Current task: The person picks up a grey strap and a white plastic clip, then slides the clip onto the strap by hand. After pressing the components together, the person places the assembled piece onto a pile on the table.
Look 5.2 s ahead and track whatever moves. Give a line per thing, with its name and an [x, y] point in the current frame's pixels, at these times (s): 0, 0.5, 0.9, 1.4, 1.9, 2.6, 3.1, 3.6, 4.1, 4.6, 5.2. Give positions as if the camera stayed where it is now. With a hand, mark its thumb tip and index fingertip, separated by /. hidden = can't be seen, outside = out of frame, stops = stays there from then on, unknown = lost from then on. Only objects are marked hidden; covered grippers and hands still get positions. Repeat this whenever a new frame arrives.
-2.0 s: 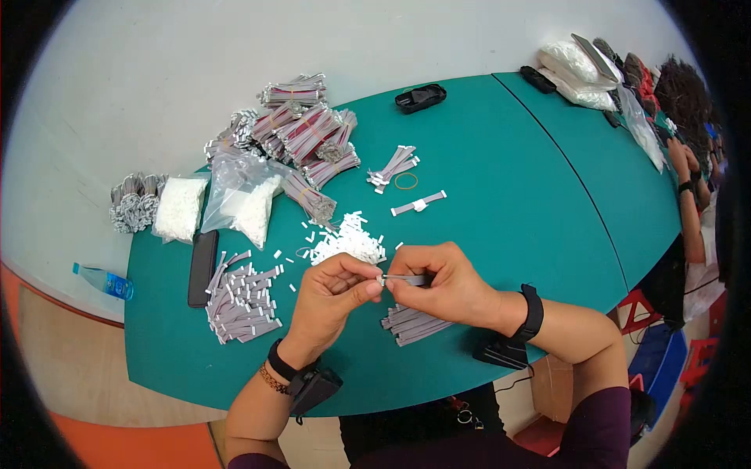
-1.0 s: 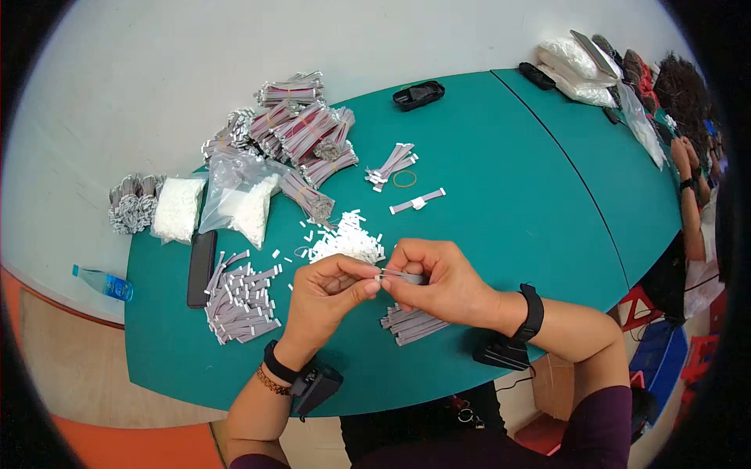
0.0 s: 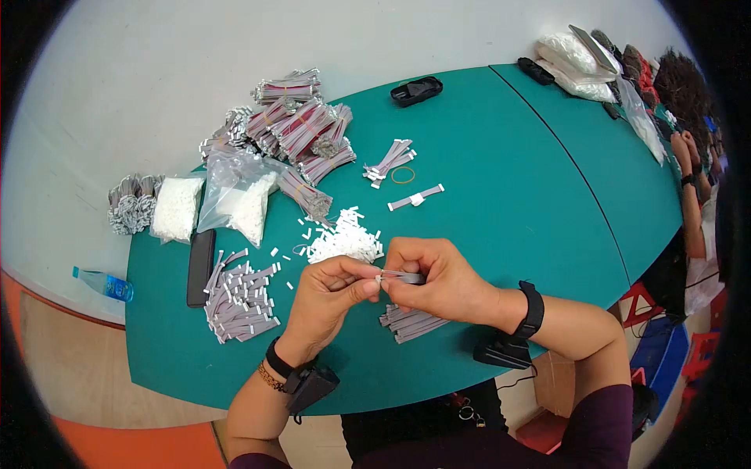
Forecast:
grey ribbon strap: [406, 277] [401, 272] [401, 271] [403, 273] [403, 274] [402, 275] [389, 268] [386, 268] [390, 270] [388, 271] [383, 266]
right hand: [384, 288]/[396, 287] [385, 283]/[391, 281] [384, 279]/[391, 280] [386, 282]/[391, 281] [387, 285]/[392, 283] [384, 287]/[392, 283] [377, 275]/[387, 280] [378, 275]/[387, 279] [380, 275]/[390, 280] [379, 276]/[386, 281] [376, 273]/[379, 277]

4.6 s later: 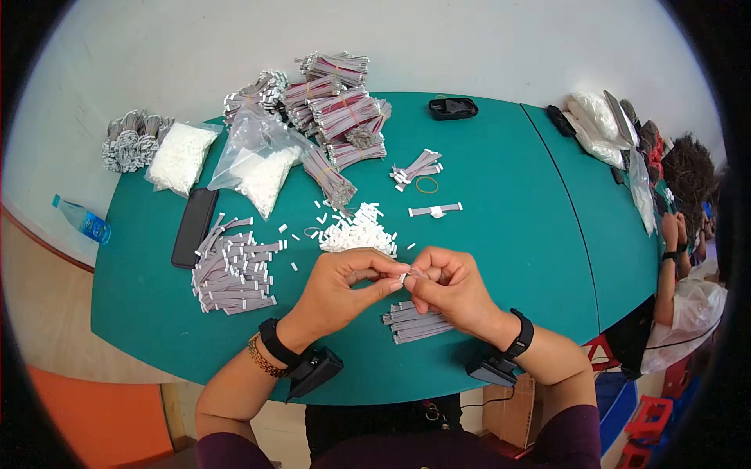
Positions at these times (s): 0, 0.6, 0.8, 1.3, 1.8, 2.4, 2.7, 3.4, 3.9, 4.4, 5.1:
grey ribbon strap: [419, 276] [416, 270] [417, 270] [416, 271] [414, 271] [409, 269] [404, 270] [406, 277] [404, 273] stops
left hand: [396, 285]/[403, 270] [394, 282]/[401, 265] [394, 282]/[401, 265] [396, 283]/[402, 268] [395, 282]/[401, 265] [397, 279]/[397, 265] [398, 273]/[397, 265] stops

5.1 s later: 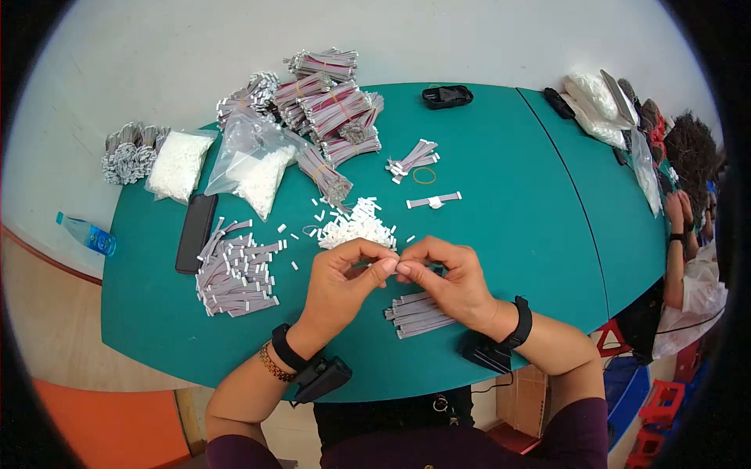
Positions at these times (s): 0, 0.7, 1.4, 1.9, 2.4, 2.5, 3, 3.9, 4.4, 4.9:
left hand: [392, 263]/[393, 260] [392, 264]/[397, 255] [388, 261]/[394, 258] [388, 261]/[392, 272] stops

